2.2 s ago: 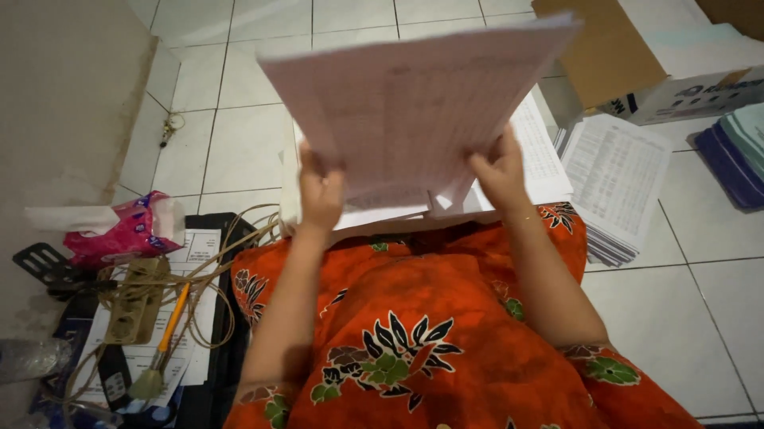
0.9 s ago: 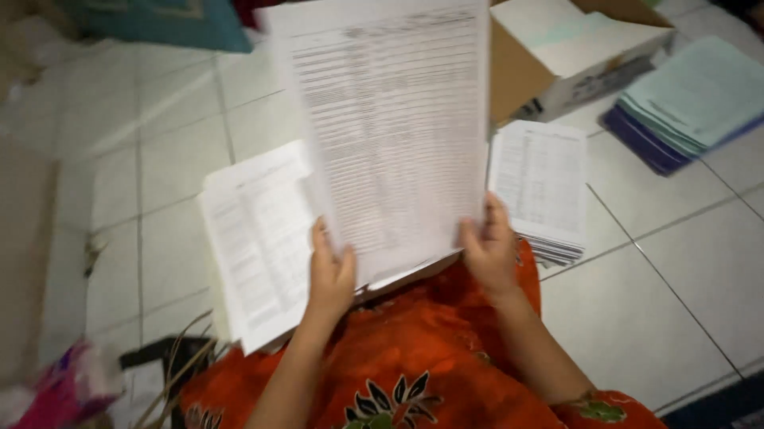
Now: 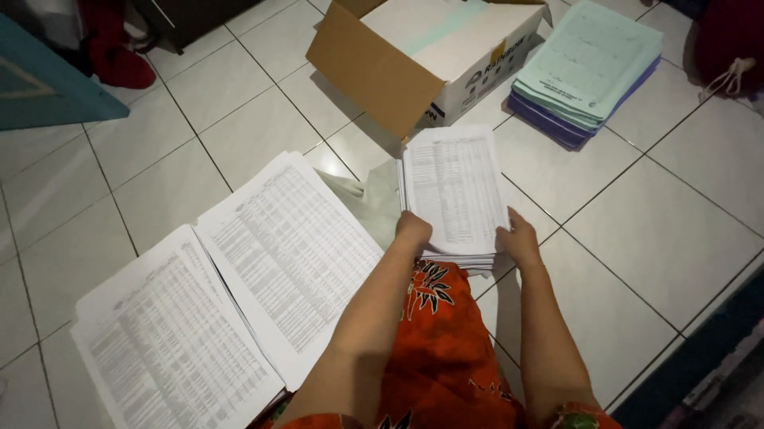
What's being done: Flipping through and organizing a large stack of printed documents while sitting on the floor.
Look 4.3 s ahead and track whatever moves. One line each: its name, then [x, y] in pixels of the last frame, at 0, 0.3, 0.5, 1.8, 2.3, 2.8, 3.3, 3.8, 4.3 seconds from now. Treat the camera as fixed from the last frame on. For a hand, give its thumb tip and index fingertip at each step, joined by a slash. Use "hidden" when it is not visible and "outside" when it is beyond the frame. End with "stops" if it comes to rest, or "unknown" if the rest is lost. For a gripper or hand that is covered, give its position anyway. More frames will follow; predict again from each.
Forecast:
bundle of printed sheets: hidden hidden hidden [160, 360] [157, 343] [238, 259] [276, 283] [283, 272] [246, 266]
left hand: [423, 233]/[413, 223] [441, 224]/[420, 215] [388, 236]/[365, 200] outside outside [317, 362]/[298, 333] [298, 351]/[300, 355] [301, 367]/[285, 359] outside
right hand: [495, 229]/[505, 206] [491, 226]/[504, 208] [490, 221]/[505, 204] [245, 415]/[211, 409] [245, 351]/[236, 330] [314, 287]/[289, 279] [362, 307]/[319, 330] [349, 325]/[353, 325] [321, 290]/[315, 285]

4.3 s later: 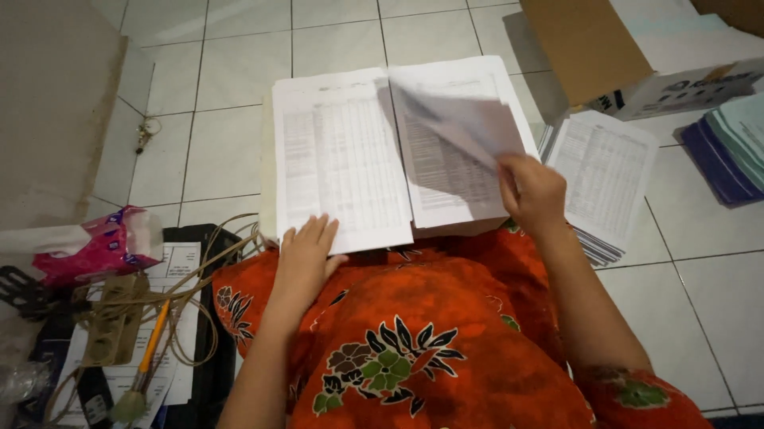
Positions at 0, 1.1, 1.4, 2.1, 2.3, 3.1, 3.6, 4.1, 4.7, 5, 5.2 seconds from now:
bundle of printed sheets: [451, 117] [412, 101] [467, 128] [457, 129] [408, 67] [402, 108] [470, 131] [479, 136] [382, 110] [368, 174] [375, 191]
left hand: [346, 259]/[337, 223] [407, 226]/[400, 212] [424, 229]/[431, 217] [382, 235]/[348, 187] [346, 254]/[344, 224] [403, 216]/[395, 203] [423, 225]/[423, 222] [430, 218]/[427, 211] [342, 252]/[352, 227] [348, 261]/[351, 256] [333, 279]/[317, 264]
right hand: [496, 170]/[495, 163] [479, 128]/[473, 131] [515, 183]/[489, 171] [504, 168]/[499, 168] [462, 136]/[445, 127] [478, 126]/[437, 114] [505, 200]/[496, 195] [488, 209]/[489, 204] [405, 158]/[402, 152] [381, 282]/[378, 248] [414, 270]/[388, 260]

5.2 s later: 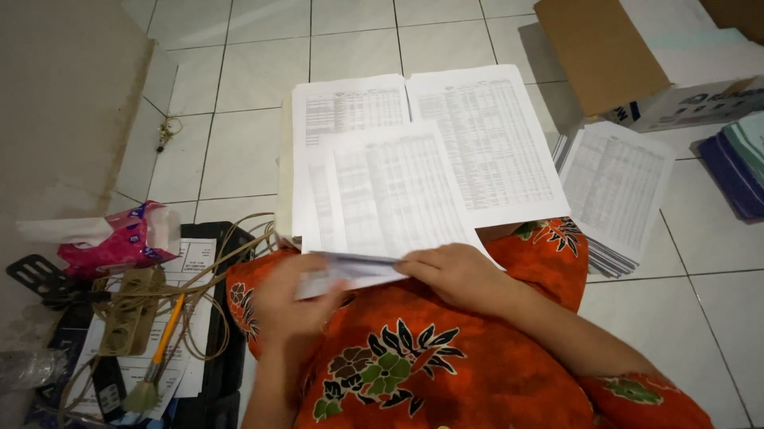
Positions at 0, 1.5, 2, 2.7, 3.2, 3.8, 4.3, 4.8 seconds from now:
bundle of printed sheets: [388, 197] [429, 91] [448, 79] [449, 80] [450, 83] [436, 85] [620, 159] [627, 175]
left hand: [344, 281]/[329, 266] [343, 163]/[327, 135] [343, 137]/[338, 104] [373, 135]/[367, 112] [366, 159]/[369, 148] [376, 165]/[373, 144] [568, 176]/[561, 146] [575, 186]/[569, 173]
right hand: [424, 276]/[398, 265] [489, 153]/[512, 129] [496, 154]/[520, 136] [486, 137]/[507, 108] [484, 144]/[502, 113] [477, 170]/[483, 144] [649, 226]/[669, 205] [654, 221]/[669, 205]

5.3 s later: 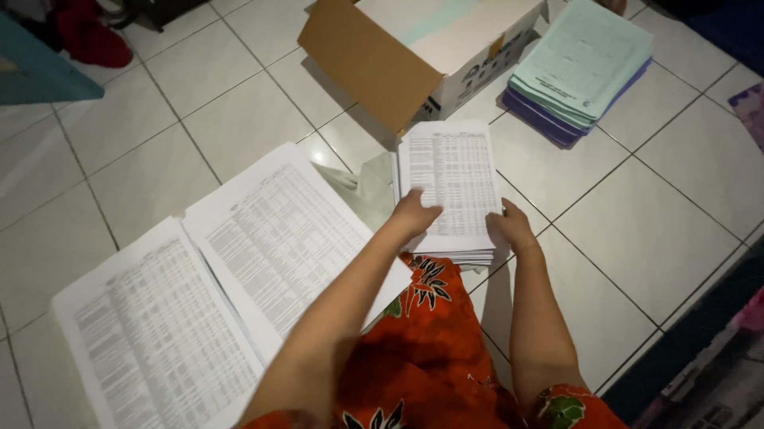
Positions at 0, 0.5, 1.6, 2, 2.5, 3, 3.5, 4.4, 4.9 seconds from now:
bundle of printed sheets: [450, 188] [437, 202] stops
bundle of printed sheets: hidden hidden [187, 328] [179, 290] [276, 276] [182, 287] [172, 375] [282, 272] [142, 340]
left hand: [439, 209]/[420, 191] [213, 406]/[162, 369] [211, 416]/[210, 421] [258, 403]/[233, 416] [311, 368]/[306, 367] outside/[175, 409] outside [296, 355]/[293, 356] outside
right hand: [481, 217]/[494, 199] [378, 291]/[370, 247] [236, 427]/[218, 388] [284, 291]/[240, 299] [376, 316]/[336, 307] [276, 300]/[239, 302] [252, 411]/[221, 415] [377, 313]/[340, 307] [237, 337]/[197, 347]

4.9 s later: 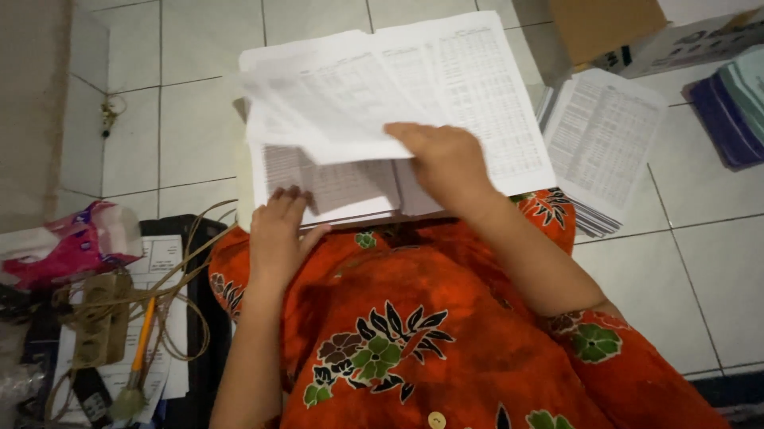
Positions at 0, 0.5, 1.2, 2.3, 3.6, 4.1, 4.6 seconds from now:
bundle of printed sheets: [352, 101] [325, 151] [441, 84] [350, 109] [352, 162] [357, 199] [350, 127]
left hand: [331, 228]/[309, 198] [280, 244]/[283, 255] [400, 213]/[381, 183] [337, 246]/[323, 209] [300, 232]/[251, 221] [337, 263]/[323, 242] [325, 244]/[305, 211]
right hand: [416, 144]/[388, 132] [380, 223]/[358, 204] [524, 136]/[505, 121] [413, 154]/[392, 146] [410, 238]/[385, 225] [454, 219]/[462, 221] [471, 210]/[481, 193]

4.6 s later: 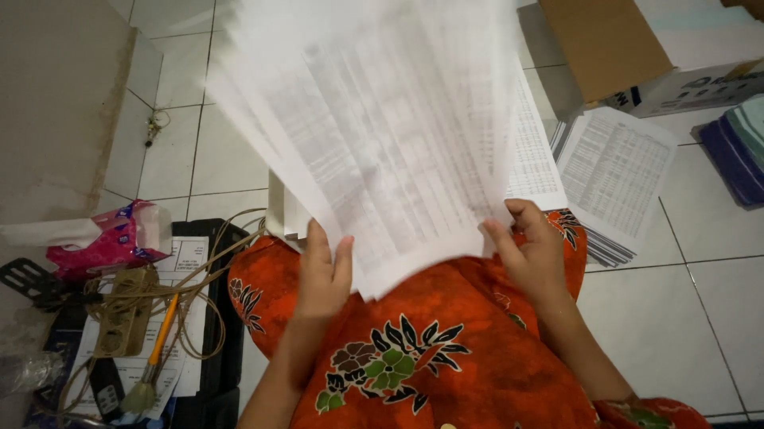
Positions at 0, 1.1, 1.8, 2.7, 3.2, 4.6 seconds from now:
bundle of printed sheets: [382, 143] [467, 80] [463, 72] [426, 88] [690, 145] [642, 143]
left hand: [351, 247]/[335, 216] [361, 158]/[334, 125] [363, 155]/[357, 126] [374, 201]/[363, 181] [595, 183]/[600, 148] [455, 128]/[439, 93]
right hand: [488, 223]/[498, 208] [524, 125]/[550, 111] [505, 145]/[524, 120] [492, 193]/[494, 174] [681, 251]/[718, 229] [599, 204]/[621, 186]

